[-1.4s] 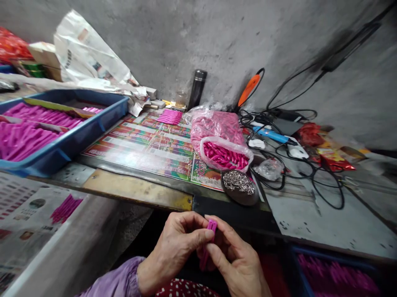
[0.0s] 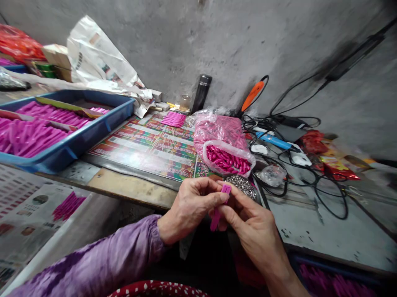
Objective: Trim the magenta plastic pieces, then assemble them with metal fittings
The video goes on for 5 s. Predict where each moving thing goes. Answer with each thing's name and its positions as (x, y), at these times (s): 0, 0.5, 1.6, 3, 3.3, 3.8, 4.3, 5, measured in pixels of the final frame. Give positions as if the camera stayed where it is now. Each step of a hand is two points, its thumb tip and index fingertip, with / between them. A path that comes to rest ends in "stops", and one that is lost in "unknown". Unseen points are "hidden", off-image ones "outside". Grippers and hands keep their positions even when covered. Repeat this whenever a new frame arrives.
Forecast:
long magenta plastic piece: (220, 207) (225, 172) (218, 202) (199, 204) (200, 207) (203, 224) (200, 230) (197, 234)
short glossy magenta plastic piece: hidden hidden hidden hidden (241, 171) (231, 224) (225, 228) (223, 233)
left hand: (237, 194)/(226, 200) (243, 159)/(230, 165) (223, 206)/(218, 207) (205, 204)/(206, 209) (204, 207)/(205, 212) (208, 227)/(210, 228) (204, 232)/(208, 235) (202, 235)/(204, 238)
right hand: (220, 203)/(218, 181) (223, 168)/(219, 155) (217, 198)/(216, 200) (229, 167)/(231, 169) (238, 171)/(235, 171) (225, 225)/(222, 219) (222, 230)/(218, 223) (220, 233)/(215, 228)

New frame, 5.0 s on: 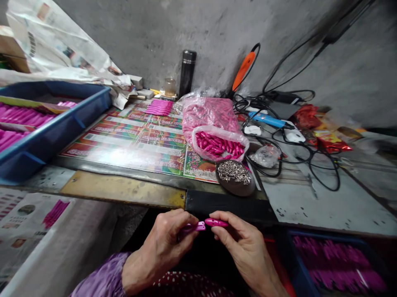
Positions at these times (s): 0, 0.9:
long magenta plastic piece: (190, 228) (199, 235)
short glossy magenta plastic piece: (216, 223) (215, 232)
left hand: (195, 228)/(198, 231) (196, 233)/(201, 239)
right hand: (213, 224)/(209, 219) (214, 222)/(212, 236)

